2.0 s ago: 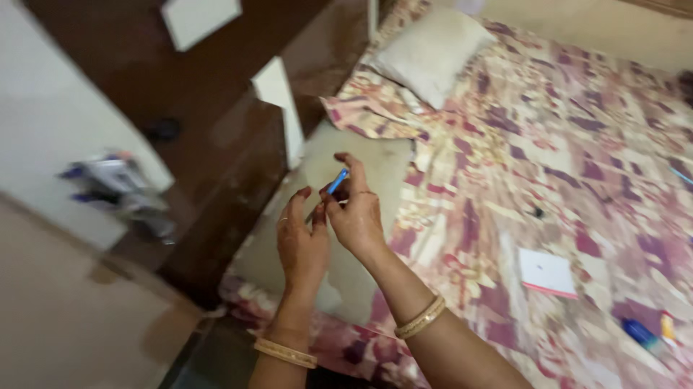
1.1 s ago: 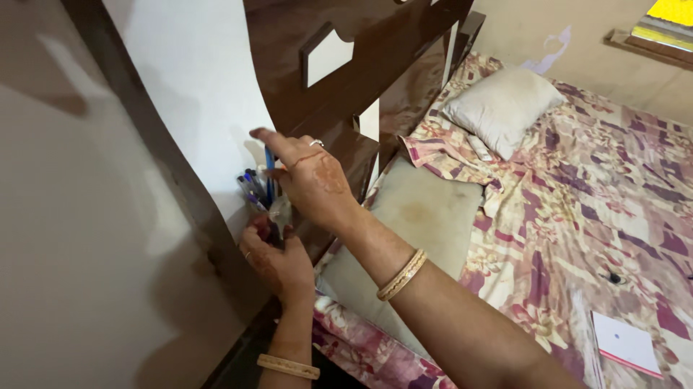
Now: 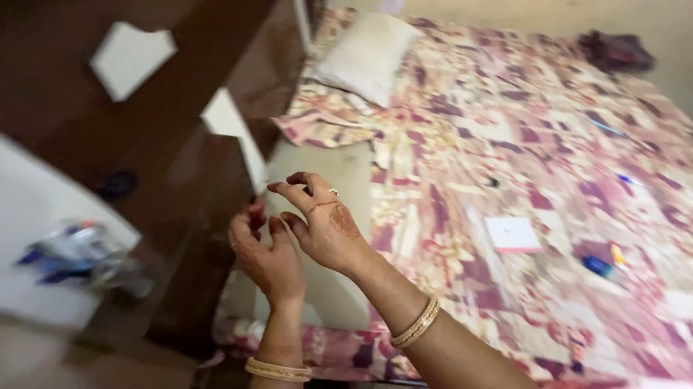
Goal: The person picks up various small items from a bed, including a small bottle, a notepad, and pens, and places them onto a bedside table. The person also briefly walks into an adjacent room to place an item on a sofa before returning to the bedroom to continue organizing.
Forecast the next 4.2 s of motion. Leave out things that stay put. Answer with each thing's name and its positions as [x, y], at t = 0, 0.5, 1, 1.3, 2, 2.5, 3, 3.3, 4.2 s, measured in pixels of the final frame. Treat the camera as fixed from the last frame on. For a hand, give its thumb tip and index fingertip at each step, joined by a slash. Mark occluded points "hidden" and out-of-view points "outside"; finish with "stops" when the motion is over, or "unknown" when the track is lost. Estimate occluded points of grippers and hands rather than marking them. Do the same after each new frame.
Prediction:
black-headed keys on a ring: [493, 183] [493, 183] [493, 183] [493, 183] [493, 183] [493, 183] [493, 183] [493, 183] [570, 213]
left hand: [275, 219]/[259, 207] [428, 221]/[418, 208] [544, 249]/[540, 233] [564, 244]/[559, 229] [554, 230]/[546, 221] [526, 218]/[510, 209] [515, 215]/[501, 209] [509, 200]/[500, 198] [560, 218]/[556, 210]
right hand: [288, 218]/[273, 187] [440, 234]/[441, 211] [558, 253]/[558, 237] [576, 261]/[577, 247] [558, 247]/[557, 239] [537, 218]/[531, 214] [519, 213]/[514, 204] [505, 202]/[501, 196] [587, 213]/[582, 210]

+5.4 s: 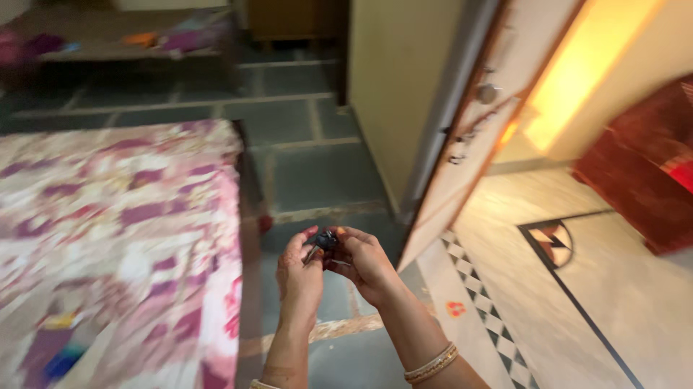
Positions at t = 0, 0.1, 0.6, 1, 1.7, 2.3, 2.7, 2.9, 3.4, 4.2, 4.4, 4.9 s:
black-headed keys on a ring: [323, 241] [359, 226] [546, 216] [626, 186] outside outside outside outside outside outside outside outside
left hand: [318, 254]/[315, 231] [356, 234]/[355, 212] [544, 214]/[543, 208] [620, 176]/[618, 175] outside outside outside outside outside outside outside outside
right hand: [343, 238]/[327, 233] [379, 221]/[365, 218] [569, 217]/[557, 213] [651, 187]/[633, 184] outside outside outside outside outside outside outside outside

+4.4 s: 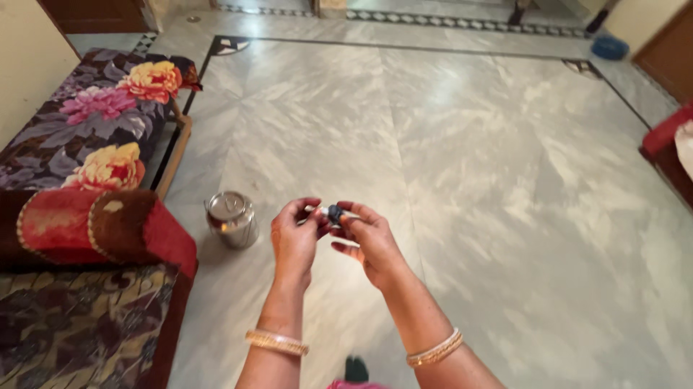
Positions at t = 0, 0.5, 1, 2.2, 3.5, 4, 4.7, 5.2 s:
black-headed keys on a ring: [334, 214] [322, 154] [303, 109] [263, 123] [251, 125] [213, 86] hidden hidden
left hand: [317, 208]/[319, 201] [302, 155]/[304, 149] [285, 108]/[289, 107] [259, 139]/[258, 133] [247, 126]/[242, 125] [200, 116]/[195, 116] [172, 188]/[154, 194] [178, 340]/[153, 353]
right hand: [344, 218]/[337, 206] [333, 157]/[322, 155] [316, 114]/[305, 114] [275, 131]/[267, 129] [255, 129]/[250, 129] [206, 112]/[195, 113] [185, 182]/[160, 179] [180, 327]/[160, 347]

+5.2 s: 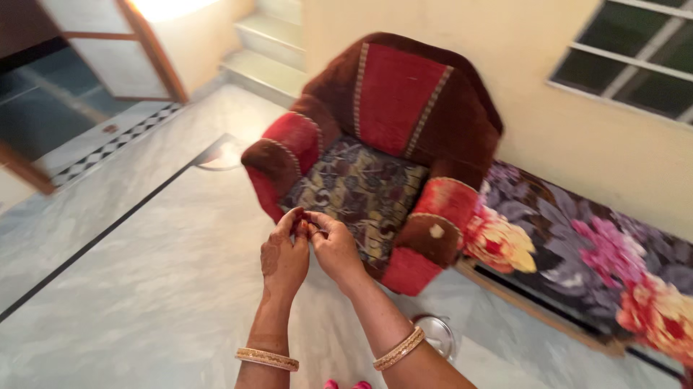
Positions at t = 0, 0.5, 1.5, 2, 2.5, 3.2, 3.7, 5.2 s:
left hand: [301, 224]/[300, 209] [196, 231]/[184, 217] [140, 171]/[116, 159] [95, 125]/[77, 112] [38, 95]/[11, 83] outside outside outside
right hand: [310, 227]/[304, 214] [203, 228]/[198, 209] [160, 144]/[154, 135] [105, 117]/[83, 99] [40, 84]/[18, 65] outside outside outside

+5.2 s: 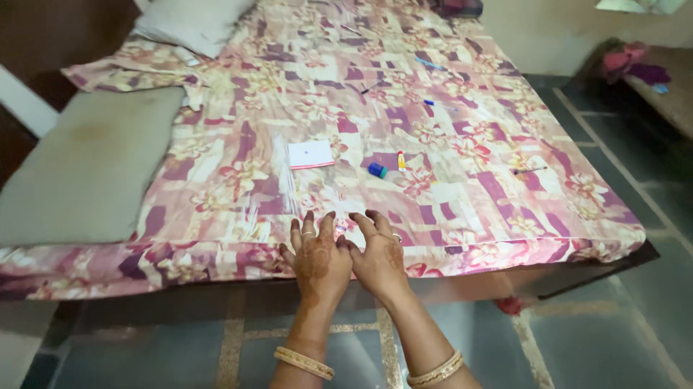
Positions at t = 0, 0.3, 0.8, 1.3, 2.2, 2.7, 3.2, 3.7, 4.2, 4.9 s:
small blue jar with teal lid: [378, 170] [378, 170] [378, 170] [372, 176] [279, 130] [116, 95] [5, 86] outside outside outside
left hand: [344, 240]/[332, 214] [343, 199]/[339, 181] [360, 172]/[353, 165] [365, 179]/[359, 169] [279, 154]/[272, 133] [138, 124]/[122, 101] [48, 112]/[16, 92] outside outside outside
right hand: [344, 242]/[354, 213] [346, 198]/[355, 175] [361, 172]/[371, 155] [366, 183]/[379, 167] [277, 138]/[286, 124] [125, 109]/[131, 90] [37, 100]/[31, 79] outside outside outside

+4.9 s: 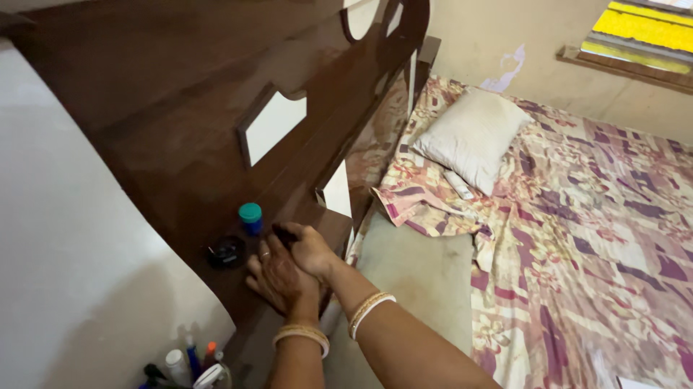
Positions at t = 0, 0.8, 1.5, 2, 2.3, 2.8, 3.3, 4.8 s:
white notepad with red edge: [646, 385] [646, 385] [646, 385] [646, 385] [646, 385] outside outside [474, 281]
left hand: [294, 245]/[273, 231] [344, 287]/[341, 266] outside outside outside outside outside/[599, 376] [464, 305]/[458, 306]
right hand: [293, 245]/[275, 227] [350, 298]/[344, 280] outside outside outside outside outside [493, 304]/[494, 284]

